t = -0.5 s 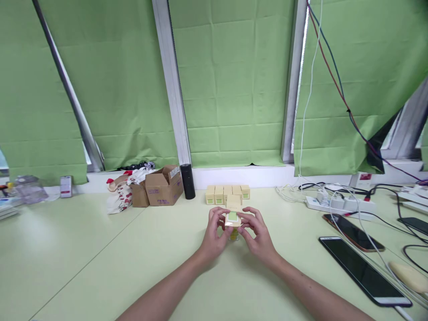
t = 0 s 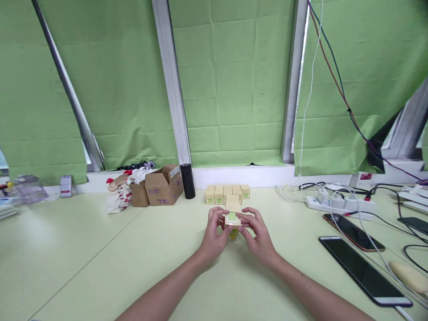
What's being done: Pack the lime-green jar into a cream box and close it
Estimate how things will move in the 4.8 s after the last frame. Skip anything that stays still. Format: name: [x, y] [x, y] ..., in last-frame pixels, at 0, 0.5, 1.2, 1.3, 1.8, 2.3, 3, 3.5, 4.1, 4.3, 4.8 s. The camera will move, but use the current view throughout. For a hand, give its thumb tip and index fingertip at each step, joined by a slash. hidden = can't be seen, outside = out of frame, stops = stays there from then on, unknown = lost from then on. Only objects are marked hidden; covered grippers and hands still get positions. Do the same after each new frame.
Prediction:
small cream cardboard box: [233, 211] [233, 211] [232, 211] [231, 210] [230, 211] [219, 212] [218, 222] [219, 223] [220, 224] [221, 225] [227, 231]
lime-green jar: [233, 233] [233, 233] [233, 233] [233, 233] [233, 233] [233, 233] [233, 233] [233, 233] [232, 231] [235, 231] [243, 225]
left hand: [231, 224]/[229, 214] [231, 224]/[229, 216] [231, 223]/[229, 214] [231, 224]/[229, 213] [228, 223]/[224, 208] [222, 216]/[214, 206] [216, 229]/[215, 215] [211, 211]/[214, 210] [210, 221]/[213, 208] [211, 222]/[213, 209] [216, 226]/[221, 212]
right hand: [241, 226]/[236, 217] [241, 226]/[236, 218] [241, 226]/[236, 216] [240, 226]/[236, 214] [236, 236]/[231, 218] [236, 241]/[226, 223] [240, 237]/[235, 221] [241, 237]/[236, 221] [240, 236]/[234, 222] [242, 235]/[236, 224] [249, 228]/[244, 222]

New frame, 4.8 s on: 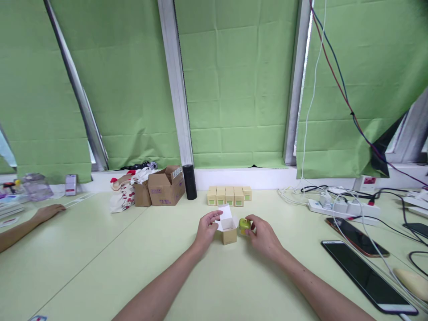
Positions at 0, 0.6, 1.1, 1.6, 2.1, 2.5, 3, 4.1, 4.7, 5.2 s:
small cream cardboard box: [229, 233] [235, 239] stops
lime-green jar: [245, 226] [240, 218] [240, 222] [238, 228] [235, 231] [235, 233] stops
left hand: [218, 227]/[223, 214] [225, 230]/[229, 218] [226, 230]/[231, 219] [225, 232]/[231, 219] [225, 233]/[230, 219] [225, 232]/[231, 218] [226, 232]/[230, 219] [225, 225]/[230, 219] [232, 226]/[231, 220] [236, 229]/[229, 220]
right hand: [250, 230]/[245, 224] [246, 224]/[243, 214] [246, 228]/[241, 217] [245, 236]/[238, 225] [242, 233]/[236, 231] [241, 227]/[237, 230] [239, 228]/[235, 233] [246, 222]/[240, 223] [249, 222]/[247, 214] [249, 223]/[249, 213]

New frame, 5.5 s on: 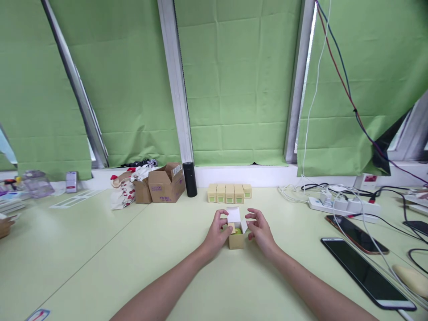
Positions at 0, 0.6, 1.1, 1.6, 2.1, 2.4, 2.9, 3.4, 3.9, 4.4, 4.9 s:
left hand: [236, 226]/[228, 217] [236, 226]/[228, 217] [235, 226]/[227, 216] [235, 226]/[229, 218] [235, 227]/[231, 224] [235, 227]/[231, 224] [234, 226]/[231, 224] [233, 224]/[231, 224] [233, 226]/[231, 224] [234, 229]/[232, 224] [228, 223]/[228, 217]
right hand: [247, 222]/[248, 211] [240, 223]/[243, 215] [238, 225]/[242, 216] [238, 226]/[241, 217] [239, 225]/[241, 217] [243, 224]/[241, 218] [241, 225]/[239, 224] [242, 231]/[240, 231] [244, 233]/[242, 235] [246, 236]/[243, 237] [253, 225]/[249, 219]

